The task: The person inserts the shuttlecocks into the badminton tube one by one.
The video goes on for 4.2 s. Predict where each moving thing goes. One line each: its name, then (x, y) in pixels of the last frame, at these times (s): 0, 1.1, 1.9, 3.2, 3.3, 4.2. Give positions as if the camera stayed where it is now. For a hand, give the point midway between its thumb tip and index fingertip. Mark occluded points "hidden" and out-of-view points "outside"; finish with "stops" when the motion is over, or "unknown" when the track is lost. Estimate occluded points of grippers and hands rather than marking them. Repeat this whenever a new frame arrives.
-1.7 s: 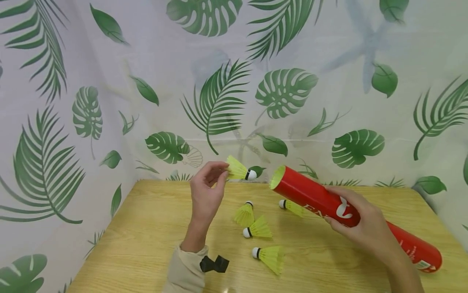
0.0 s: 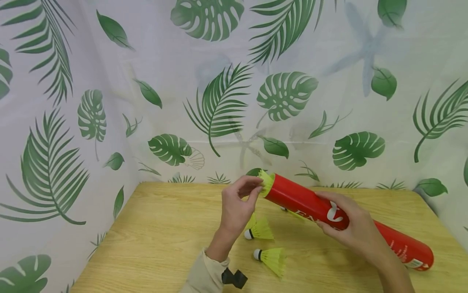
red badminton tube: (348, 220) (349, 220) (353, 219) (359, 220) stops
yellow shuttlecock: (252, 218) (252, 218) (252, 218) (244, 213) (243, 214) (236, 200)
left hand: (267, 181) (275, 184) (268, 183) (248, 204) (247, 204) (236, 191)
right hand: (316, 203) (316, 204) (321, 202) (326, 201) stops

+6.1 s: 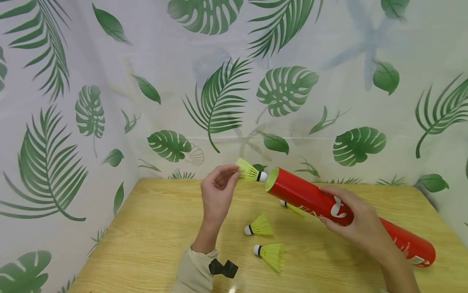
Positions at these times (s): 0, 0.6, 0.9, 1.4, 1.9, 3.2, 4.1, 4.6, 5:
red badminton tube: (350, 216) (347, 217) (345, 217) (344, 222) (344, 222) (345, 217) (367, 209) stops
yellow shuttlecock: (250, 172) (259, 176) (262, 178) (262, 175) (263, 173) (269, 169) hidden hidden hidden
left hand: (245, 169) (256, 173) (260, 175) (263, 176) (266, 176) (269, 176) (267, 211) (260, 214) (259, 216)
right hand: (320, 198) (316, 200) (315, 200) (313, 200) (313, 200) (313, 198) (343, 187) (342, 186) (339, 187)

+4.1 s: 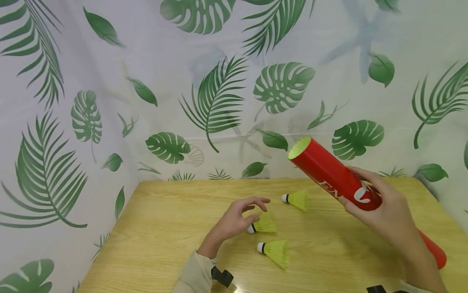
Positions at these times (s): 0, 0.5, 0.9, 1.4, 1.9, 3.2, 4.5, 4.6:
red badminton tube: (367, 202) (368, 202) (366, 204) (363, 202) (356, 197) (351, 201) stops
yellow shuttlecock: (263, 225) (258, 227) (254, 228) (246, 212) (232, 191) (234, 164) (266, 155) (268, 156)
left hand: (268, 208) (261, 212) (260, 214) (249, 200) (233, 183) (232, 158) (261, 152) (265, 153)
right hand: (343, 181) (342, 180) (339, 182) (340, 180) (334, 177) (327, 182) (324, 185) (324, 185)

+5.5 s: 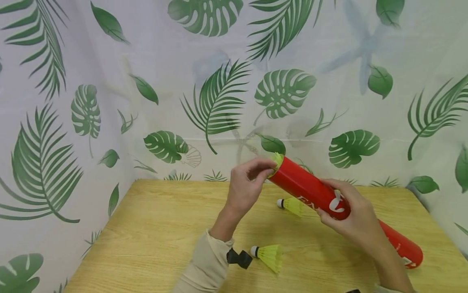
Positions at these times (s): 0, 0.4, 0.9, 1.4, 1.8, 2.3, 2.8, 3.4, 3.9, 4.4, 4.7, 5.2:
red badminton tube: (345, 212) (348, 211) (349, 210) (358, 210) (361, 209) (362, 209) (362, 209) (361, 210) (359, 210) (356, 209) stops
yellow shuttlecock: (268, 256) (268, 256) (268, 256) (268, 256) (268, 256) (268, 258) (260, 244) (237, 200) (232, 179) (233, 170) (238, 166) (243, 161)
left hand: (279, 166) (281, 168) (282, 171) (276, 196) (280, 233) (275, 241) (264, 227) (240, 192) (232, 176) (231, 168) (235, 164) (239, 158)
right hand: (319, 192) (319, 193) (320, 193) (332, 189) (335, 188) (336, 188) (335, 188) (335, 188) (333, 188) (330, 190) stops

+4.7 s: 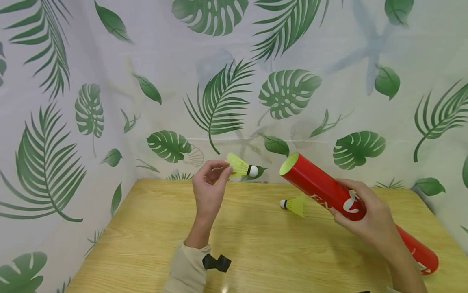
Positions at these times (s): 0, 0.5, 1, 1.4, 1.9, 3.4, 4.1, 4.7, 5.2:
red badminton tube: (358, 212) (358, 212) (356, 212) (355, 212) (355, 213) (359, 214) (364, 213) (397, 214) (417, 219)
yellow shuttlecock: (241, 167) (247, 162) (260, 159) (274, 158) (284, 160) (291, 159) hidden hidden hidden
left hand: (238, 165) (242, 159) (255, 156) (268, 155) (282, 161) (291, 168) (295, 170) (300, 184) (299, 201)
right hand: (332, 192) (333, 192) (331, 192) (330, 192) (328, 193) (331, 193) (334, 194) (366, 188) (385, 188)

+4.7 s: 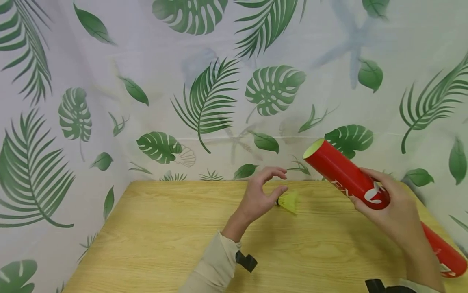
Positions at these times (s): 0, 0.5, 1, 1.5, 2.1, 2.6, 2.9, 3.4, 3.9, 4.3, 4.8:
red badminton tube: (384, 206) (403, 210) (408, 206) (406, 208) (400, 209) (387, 202) (367, 207) (349, 209) (335, 212) (328, 213) (326, 214)
yellow shuttlecock: (287, 201) (287, 201) (287, 203) (273, 207) (257, 202) (245, 188) (234, 182) (228, 176) (225, 172) (230, 171) (241, 174)
left hand: (289, 180) (290, 196) (288, 195) (277, 193) (257, 186) (241, 177) (230, 174) (225, 170) (221, 167) (226, 167) (238, 170)
right hand: (354, 181) (372, 180) (376, 176) (375, 179) (368, 181) (360, 178) (341, 183) (322, 189) (309, 194) (302, 194) (298, 196)

